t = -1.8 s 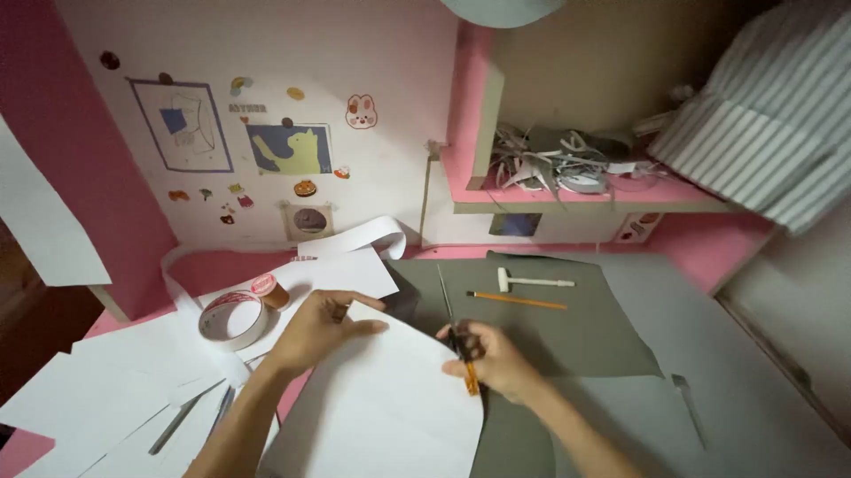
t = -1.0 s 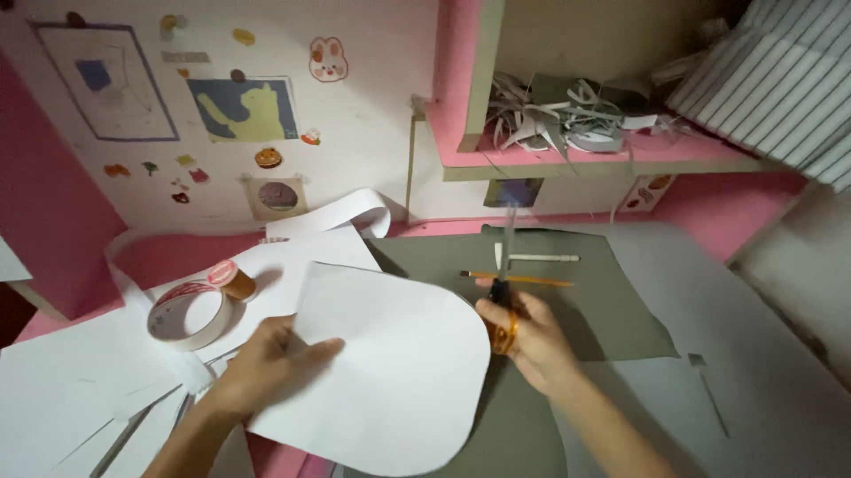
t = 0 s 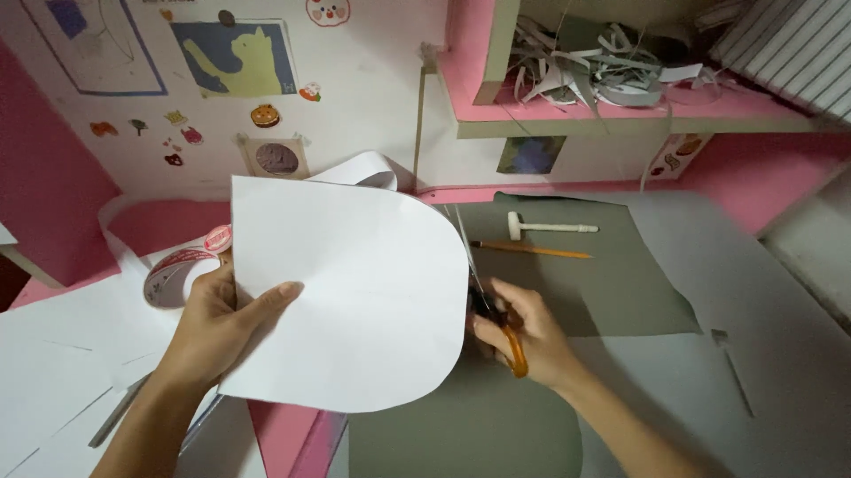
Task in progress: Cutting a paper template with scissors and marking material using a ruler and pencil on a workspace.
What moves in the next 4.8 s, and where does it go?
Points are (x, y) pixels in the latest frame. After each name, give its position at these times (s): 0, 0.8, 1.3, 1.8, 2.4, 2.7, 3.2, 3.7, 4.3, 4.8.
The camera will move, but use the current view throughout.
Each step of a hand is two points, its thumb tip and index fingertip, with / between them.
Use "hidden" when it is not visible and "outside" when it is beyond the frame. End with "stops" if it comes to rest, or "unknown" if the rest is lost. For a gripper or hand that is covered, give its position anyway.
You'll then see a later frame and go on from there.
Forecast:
white paper template with rounded corners: (343, 295) (336, 293) (344, 305) (350, 306) (344, 302) (343, 301) (328, 305) (321, 306) (332, 325) (329, 327)
orange-handled scissors: (480, 295) (479, 296) (482, 300) (487, 303) (483, 299) (482, 300) (479, 303) (479, 305) (478, 311) (478, 313)
left hand: (302, 282)/(293, 282) (304, 280)/(291, 279) (289, 302)/(277, 300) (300, 295)/(292, 293) (294, 296)/(283, 295) (293, 294)/(279, 291) (279, 293)/(285, 269) (273, 295)/(281, 283) (289, 305)/(291, 294) (286, 305)/(290, 287)
right hand: (468, 322)/(461, 309) (465, 324)/(465, 323) (468, 325)/(460, 318) (469, 333)/(464, 325) (468, 328)/(471, 330) (464, 326)/(477, 333) (468, 330)/(467, 337) (470, 334)/(464, 332) (466, 341)/(485, 349) (464, 338)/(474, 349)

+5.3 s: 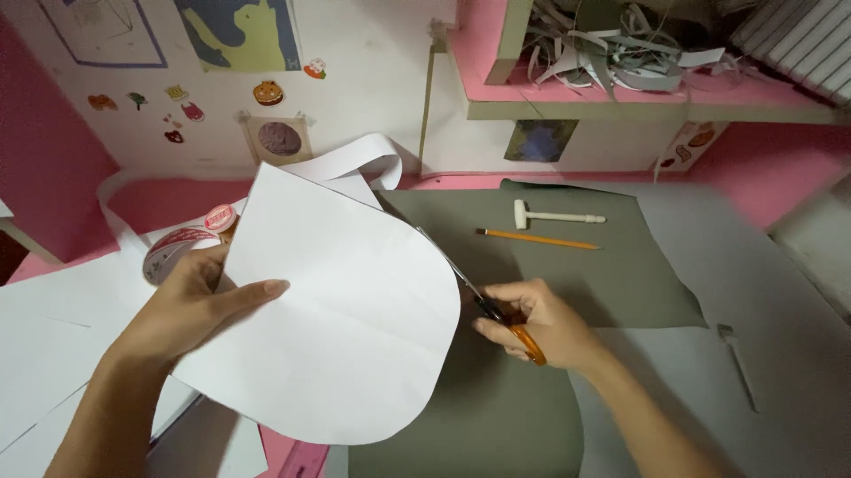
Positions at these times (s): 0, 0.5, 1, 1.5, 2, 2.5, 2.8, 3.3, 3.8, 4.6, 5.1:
white paper template with rounded corners: (323, 309) (333, 323) (329, 321) (323, 324) (323, 325) (325, 333) (323, 334) (320, 334) (329, 340) (326, 343) (329, 351)
orange-handled scissors: (481, 299) (484, 304) (481, 303) (478, 306) (481, 309) (477, 311) (476, 310) (475, 312) (477, 311) (474, 312) (478, 320)
left hand: (285, 286)/(290, 269) (292, 293)/(299, 285) (288, 292)/(300, 277) (283, 293)/(283, 284) (281, 295)/(292, 280) (285, 301)/(298, 289) (284, 301)/(300, 286) (282, 301)/(296, 288) (290, 305)/(306, 287) (292, 309)/(303, 297) (297, 314)/(297, 312)
right hand: (472, 326)/(454, 317) (476, 336)/(473, 335) (470, 333)/(455, 327) (471, 333)/(458, 334) (486, 340)/(475, 350) (477, 342)/(493, 348) (495, 345)/(488, 350) (489, 345)/(452, 339) (472, 340)/(463, 345) (489, 342)/(451, 338) (468, 349)/(446, 337)

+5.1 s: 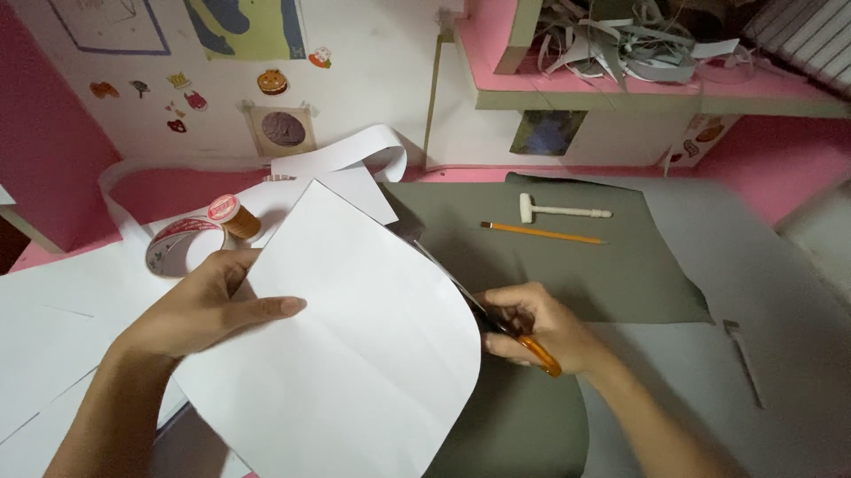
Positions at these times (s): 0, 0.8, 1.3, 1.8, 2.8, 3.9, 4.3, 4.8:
white paper template with rounded corners: (334, 341) (333, 341) (329, 350) (333, 353) (339, 360) (353, 370) (351, 371) (357, 375)
orange-handled scissors: (485, 312) (479, 311) (479, 317) (479, 319) (477, 321) (477, 329) (477, 330) (484, 337)
left hand: (302, 304)/(301, 302) (300, 304)/(311, 296) (300, 310)/(311, 304) (307, 315)/(292, 322) (314, 322)/(323, 313) (326, 334)/(327, 327) (319, 336)/(322, 325) (339, 344)/(335, 333)
right hand: (475, 341)/(452, 329) (482, 337)/(441, 325) (478, 341)/(442, 326) (473, 339)/(445, 334) (467, 344)/(442, 336) (462, 351)/(439, 337) (458, 345)/(432, 327) (479, 343)/(459, 323)

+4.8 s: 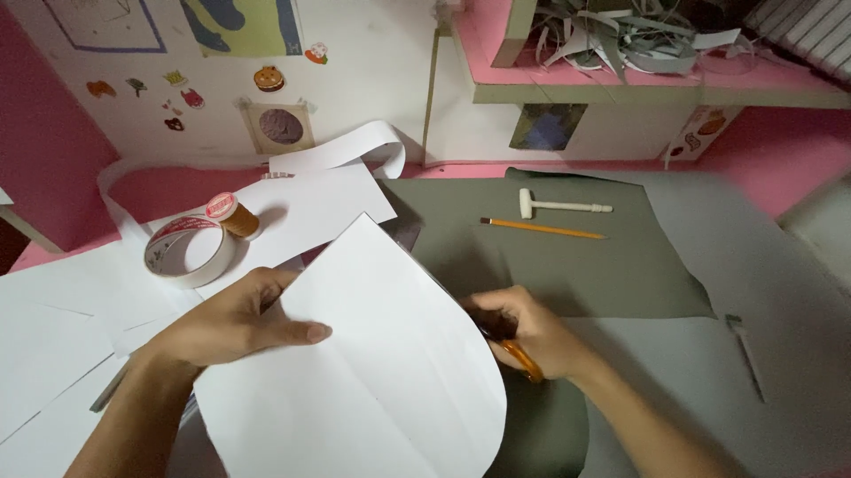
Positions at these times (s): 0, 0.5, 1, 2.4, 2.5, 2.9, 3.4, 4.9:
white paper template with rounded corners: (356, 370) (357, 369) (356, 368) (359, 368) (357, 368) (362, 373) (363, 379) (364, 390)
left hand: (338, 339)/(334, 328) (338, 336)/(336, 328) (337, 335)/(331, 329) (333, 329)/(355, 302) (332, 330)/(349, 317) (339, 335)/(354, 319) (344, 341)/(335, 339) (345, 348)/(313, 344)
right hand: (480, 338)/(459, 318) (450, 347)/(430, 317) (451, 343)/(432, 318) (456, 345)/(431, 319) (459, 338)/(433, 328) (453, 343)/(435, 332) (453, 341)/(426, 313) (444, 342)/(420, 322)

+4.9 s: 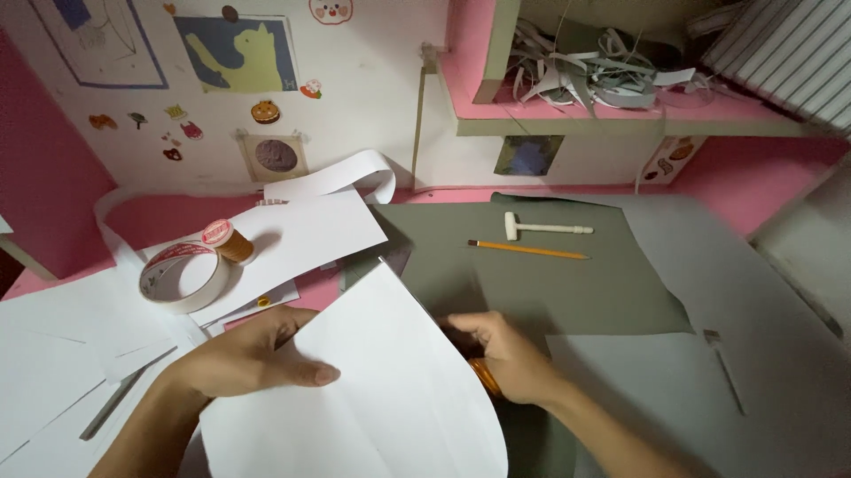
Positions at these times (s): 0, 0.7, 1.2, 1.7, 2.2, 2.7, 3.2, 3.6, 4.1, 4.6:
white paper template with rounded corners: (358, 414) (362, 421) (359, 420) (366, 426) (367, 424) (386, 433) (418, 323) (406, 354) (406, 301) (300, 217)
orange-handled scissors: (465, 353) (461, 347) (454, 343) (454, 340) (450, 334) (459, 334) (535, 264) (500, 281) (510, 269) (484, 291)
left hand: (338, 373)/(307, 369) (345, 384)/(342, 381) (343, 385)/(341, 379) (347, 394)/(368, 370) (352, 389)/(370, 378) (370, 414)/(397, 381) (364, 326)/(361, 268) (349, 328)/(361, 318) (355, 308)/(356, 285) (259, 260)/(249, 245)
right hand: (435, 365)/(411, 346) (424, 361)/(413, 352) (429, 365)/(407, 346) (428, 362)/(413, 352) (444, 351)/(428, 327) (433, 363)/(431, 336) (504, 265)/(514, 262) (490, 309)/(479, 280) (482, 291)/(496, 258) (480, 305)/(456, 298)

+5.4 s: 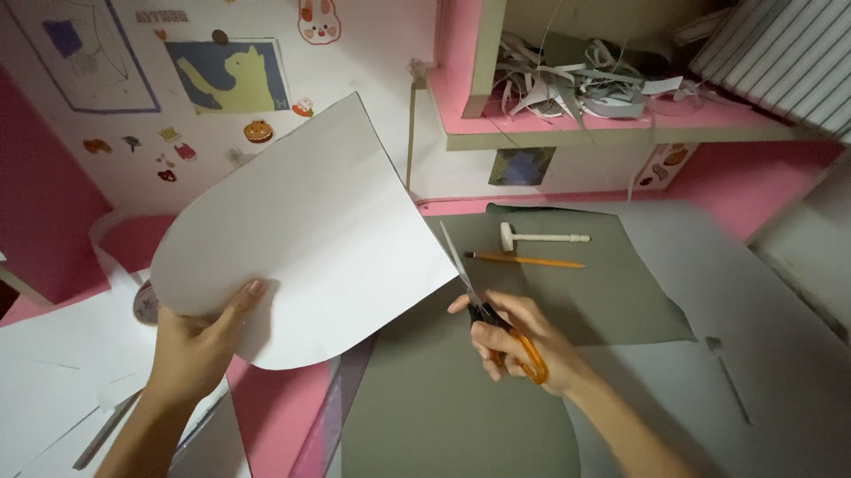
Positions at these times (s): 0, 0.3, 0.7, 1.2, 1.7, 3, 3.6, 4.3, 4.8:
white paper template with rounded corners: (306, 243) (305, 241) (306, 241) (300, 239) (297, 238) (307, 244) (316, 250) stops
left hand: (258, 284)/(243, 257) (257, 283)/(245, 253) (257, 282)/(244, 253) (254, 281)/(246, 261) (250, 280)/(243, 264) (260, 284)/(257, 272) (267, 288)/(263, 264) stops
right hand: (472, 330)/(451, 314) (470, 325)/(453, 314) (467, 327)/(453, 315) (458, 335)/(452, 320) (454, 338)/(452, 323) (461, 339)/(456, 331) (454, 335)/(478, 344) (454, 334)/(500, 341) (453, 332)/(471, 346)

